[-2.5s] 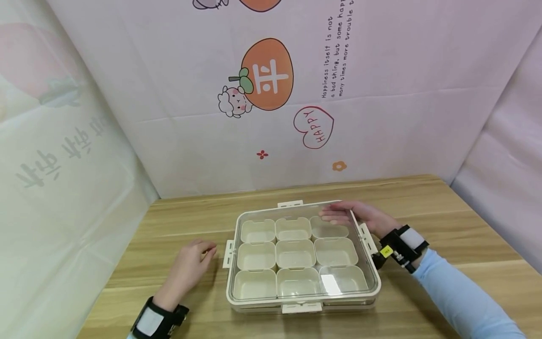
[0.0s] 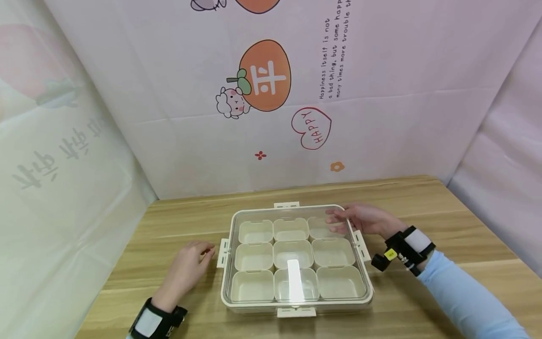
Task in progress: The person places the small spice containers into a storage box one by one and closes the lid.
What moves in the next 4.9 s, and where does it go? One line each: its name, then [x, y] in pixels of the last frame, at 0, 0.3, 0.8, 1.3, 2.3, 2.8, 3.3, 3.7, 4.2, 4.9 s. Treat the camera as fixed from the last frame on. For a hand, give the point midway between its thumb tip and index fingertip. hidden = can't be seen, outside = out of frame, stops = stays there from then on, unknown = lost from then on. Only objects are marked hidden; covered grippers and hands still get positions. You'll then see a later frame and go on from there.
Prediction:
left hand: [219, 250] [220, 250] [220, 250] [220, 250] [218, 250] [219, 250] [222, 249] [232, 242] [240, 245] [242, 244]
right hand: [337, 215] [338, 216] [339, 216] [338, 213] [345, 212] [348, 215] [347, 216] [349, 217] [355, 234] [356, 234]

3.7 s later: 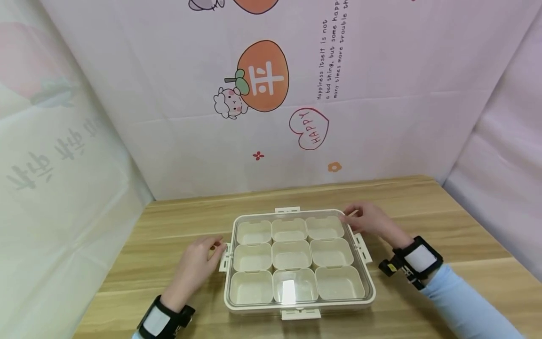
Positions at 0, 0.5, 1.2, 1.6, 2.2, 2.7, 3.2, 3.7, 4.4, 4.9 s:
left hand: [230, 243] [238, 245] [240, 245] [239, 244] [238, 248] [239, 248] [240, 246] [241, 245] [258, 252] [299, 277]
right hand: [347, 217] [352, 234] [353, 234] [356, 236] [365, 242] [362, 242] [355, 249] [354, 243] [360, 238] [321, 218]

